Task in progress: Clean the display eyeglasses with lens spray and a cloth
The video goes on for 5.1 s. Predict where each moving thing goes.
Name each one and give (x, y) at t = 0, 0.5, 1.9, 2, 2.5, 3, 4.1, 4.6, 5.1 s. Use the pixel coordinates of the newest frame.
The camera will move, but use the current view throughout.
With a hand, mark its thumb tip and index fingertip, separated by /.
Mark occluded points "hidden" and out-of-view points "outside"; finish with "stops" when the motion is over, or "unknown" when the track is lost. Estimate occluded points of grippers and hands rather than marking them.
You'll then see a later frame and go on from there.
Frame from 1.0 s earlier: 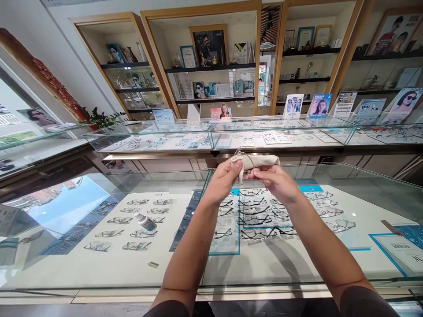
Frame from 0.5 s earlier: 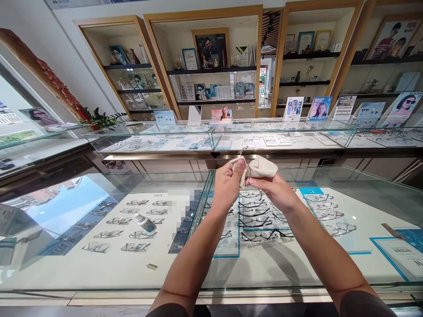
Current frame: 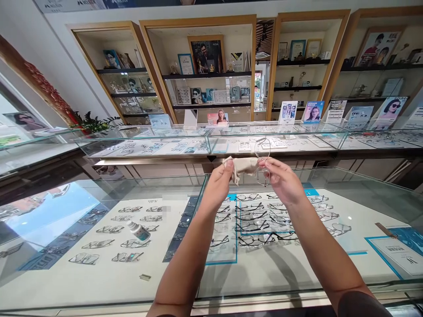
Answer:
beige cleaning cloth: (242, 166) (252, 184) (250, 178) (251, 179) (251, 181) (255, 180) (253, 199) (218, 213) (166, 240)
thin metal-rimmed round eyeglasses: (263, 160) (256, 161) (258, 163) (258, 163) (257, 163) (259, 162) (259, 169) (269, 202) (270, 210)
left hand: (234, 160)/(245, 169) (256, 171)/(255, 188) (258, 171)/(254, 179) (257, 171)/(254, 178) (255, 170)/(252, 177) (258, 174)/(257, 177) (251, 174)/(247, 191) (196, 208)/(202, 218) (170, 226)/(166, 233)
right hand: (264, 164)/(261, 165) (258, 166)/(254, 166) (257, 168)/(252, 167) (257, 167)/(252, 167) (255, 168)/(249, 169) (259, 165)/(260, 166) (257, 177)/(257, 174) (269, 208)/(268, 203) (275, 216)/(273, 217)

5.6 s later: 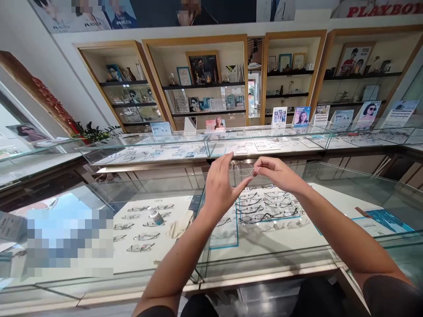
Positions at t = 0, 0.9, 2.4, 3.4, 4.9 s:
thin metal-rimmed round eyeglasses: (247, 168) (240, 151) stops
left hand: (250, 178)/(235, 155) (235, 156)/(225, 150) stops
right hand: (254, 168)/(256, 174) (250, 157)/(252, 145) (253, 155)/(255, 146) stops

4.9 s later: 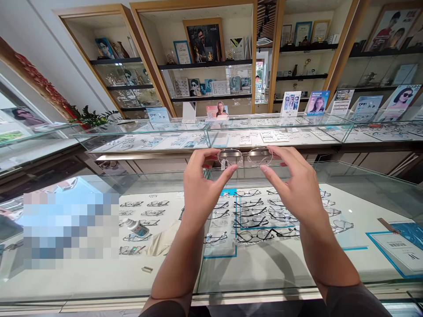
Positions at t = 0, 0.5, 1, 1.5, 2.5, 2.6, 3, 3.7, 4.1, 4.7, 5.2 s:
left hand: (235, 165)/(222, 154) (236, 165)/(222, 153) (235, 166)/(221, 153) (236, 165)/(221, 153) (236, 162)/(221, 150) (236, 163)/(220, 150) (236, 163)/(217, 149) (230, 160)/(214, 147) (229, 161)/(215, 149) (237, 169)/(215, 152) (233, 161)/(217, 145)
right hand: (265, 166)/(263, 147) (264, 166)/(264, 147) (265, 167)/(264, 148) (265, 166)/(264, 147) (264, 164)/(263, 145) (264, 164)/(263, 145) (264, 163)/(264, 141) (278, 158)/(272, 150) (279, 160)/(274, 153) (284, 151)/(276, 149) (275, 155)/(272, 150)

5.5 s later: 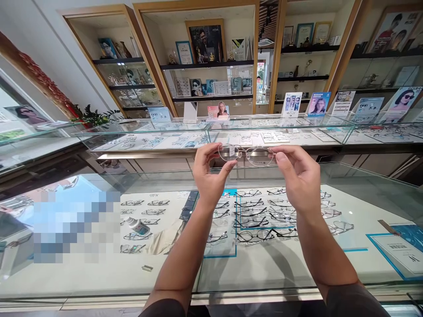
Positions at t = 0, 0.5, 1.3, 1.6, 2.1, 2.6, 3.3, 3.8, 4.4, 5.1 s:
thin metal-rimmed round eyeglasses: (243, 155) (249, 156) (244, 160) (246, 163) (247, 164) (257, 167) (226, 255) (225, 261) (220, 223) (219, 210)
left hand: (236, 161)/(220, 146) (242, 164)/(225, 149) (245, 171)/(241, 147) (247, 174)/(239, 148) (248, 175)/(240, 148) (246, 182)/(228, 152) (224, 267)/(225, 261) (227, 271)/(229, 264) (219, 235)/(216, 236) (212, 225)/(212, 226)
right hand: (277, 154)/(272, 151) (279, 151)/(273, 148) (256, 166)/(253, 167) (255, 167)/(254, 172) (254, 168)/(257, 173) (261, 173)/(261, 174) (232, 255)/(229, 256) (229, 268)/(224, 265) (258, 270)/(255, 264) (281, 268)/(280, 274)

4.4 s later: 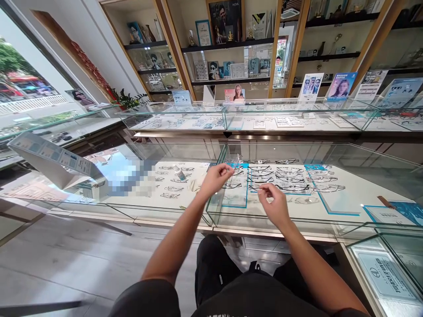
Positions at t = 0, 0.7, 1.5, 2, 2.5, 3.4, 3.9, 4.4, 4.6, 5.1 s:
black-framed eyeglasses: hidden hidden (236, 165) (234, 163) (258, 128) (248, 116) (254, 116) stops
left hand: (235, 170)/(233, 174) (228, 176)/(228, 178) (230, 171)/(230, 171) (229, 167)/(229, 169) (254, 131)/(251, 134) (244, 118)/(244, 122) (250, 119)/(251, 120) stops
right hand: (260, 192)/(258, 191) (276, 200)/(275, 206) (275, 199)/(275, 207) (274, 199)/(276, 208) (274, 198)/(275, 207) (251, 130)/(252, 129) (254, 126)/(255, 131) stops

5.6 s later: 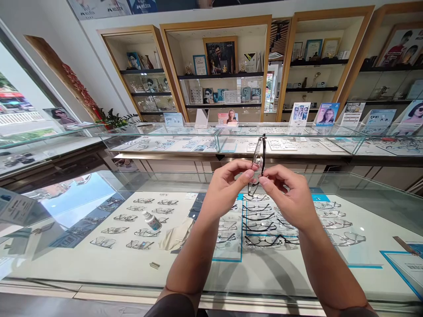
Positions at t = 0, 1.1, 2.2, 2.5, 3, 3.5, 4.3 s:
black-framed eyeglasses: (259, 165) (252, 163) (257, 164) (252, 163) (241, 158) (241, 158) (217, 219)
left hand: (256, 172)/(256, 171) (247, 168)/(247, 169) (256, 172)/(255, 173) (251, 168)/(251, 169) (242, 162)/(241, 162) (243, 162)/(241, 163) (209, 233)/(220, 226)
right hand: (260, 180)/(261, 184) (293, 162)/(290, 163) (272, 172)/(265, 164) (274, 169)/(269, 164) (278, 168)/(275, 168) (273, 174)/(274, 169) (218, 238)/(213, 229)

